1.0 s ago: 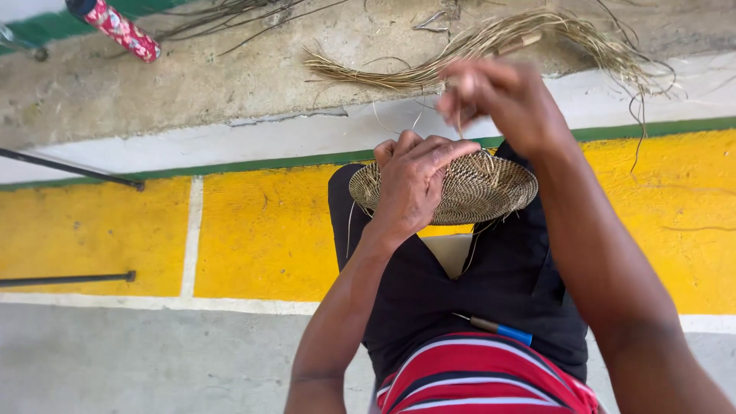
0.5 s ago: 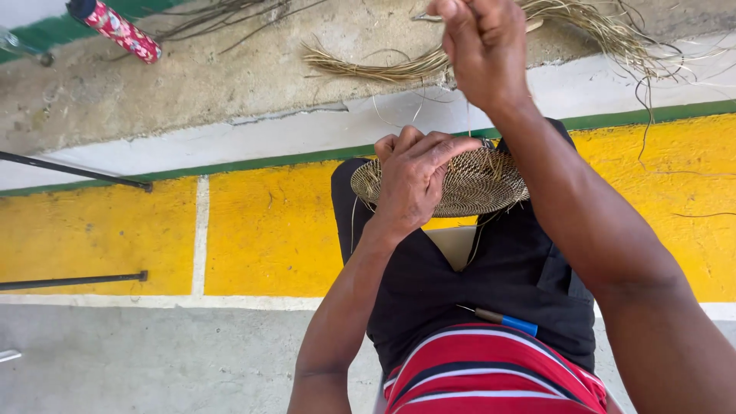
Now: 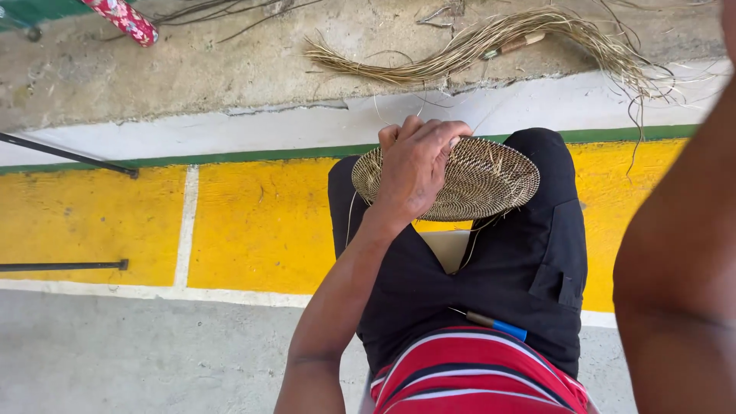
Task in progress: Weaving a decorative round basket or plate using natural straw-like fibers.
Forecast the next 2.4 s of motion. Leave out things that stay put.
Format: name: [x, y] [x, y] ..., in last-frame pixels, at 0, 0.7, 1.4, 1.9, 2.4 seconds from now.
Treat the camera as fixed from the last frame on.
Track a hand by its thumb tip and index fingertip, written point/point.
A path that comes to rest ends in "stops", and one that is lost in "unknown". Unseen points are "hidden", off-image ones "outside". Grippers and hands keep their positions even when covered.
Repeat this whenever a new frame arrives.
round woven straw basket: [446, 178] [433, 177] stops
single long straw weaving strand: [492, 110] [478, 69] [530, 69] [477, 61] [479, 66]
left hand: [451, 144]/[469, 132] [459, 140]/[460, 126] [437, 144]/[450, 132] [438, 153]/[463, 126] [438, 156]/[463, 130]
right hand: outside [520, 179]/[504, 179] [474, 163]/[481, 158] [470, 153]/[475, 146] [468, 156]/[475, 148]

